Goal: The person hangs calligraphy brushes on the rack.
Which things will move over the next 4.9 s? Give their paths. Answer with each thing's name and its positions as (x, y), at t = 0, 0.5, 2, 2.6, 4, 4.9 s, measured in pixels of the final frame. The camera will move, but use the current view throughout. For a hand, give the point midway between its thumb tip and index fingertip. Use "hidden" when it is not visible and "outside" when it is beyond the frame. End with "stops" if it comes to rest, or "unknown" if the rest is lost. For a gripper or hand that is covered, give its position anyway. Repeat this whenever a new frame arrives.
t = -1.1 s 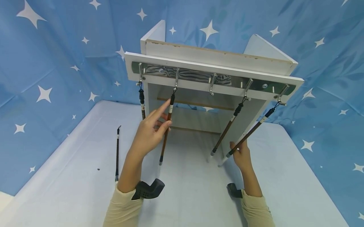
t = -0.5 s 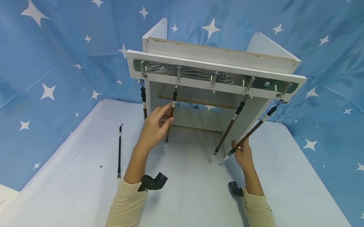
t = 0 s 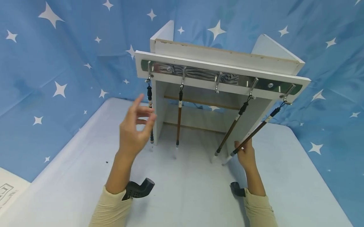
dark brown calligraphy brush: (125, 150) (125, 150) (127, 146) (131, 137) (196, 137) (199, 137)
left hand: (151, 106) (124, 122) (130, 133) (136, 122) (200, 129) (203, 130)

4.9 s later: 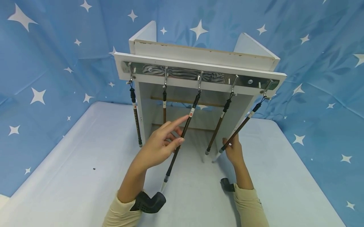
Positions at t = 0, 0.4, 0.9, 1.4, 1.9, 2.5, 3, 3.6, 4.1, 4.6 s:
dark brown calligraphy brush: (183, 136) (184, 138) (186, 139) (185, 138) (183, 132) (183, 132) (183, 132) (185, 134) (188, 130) (188, 126)

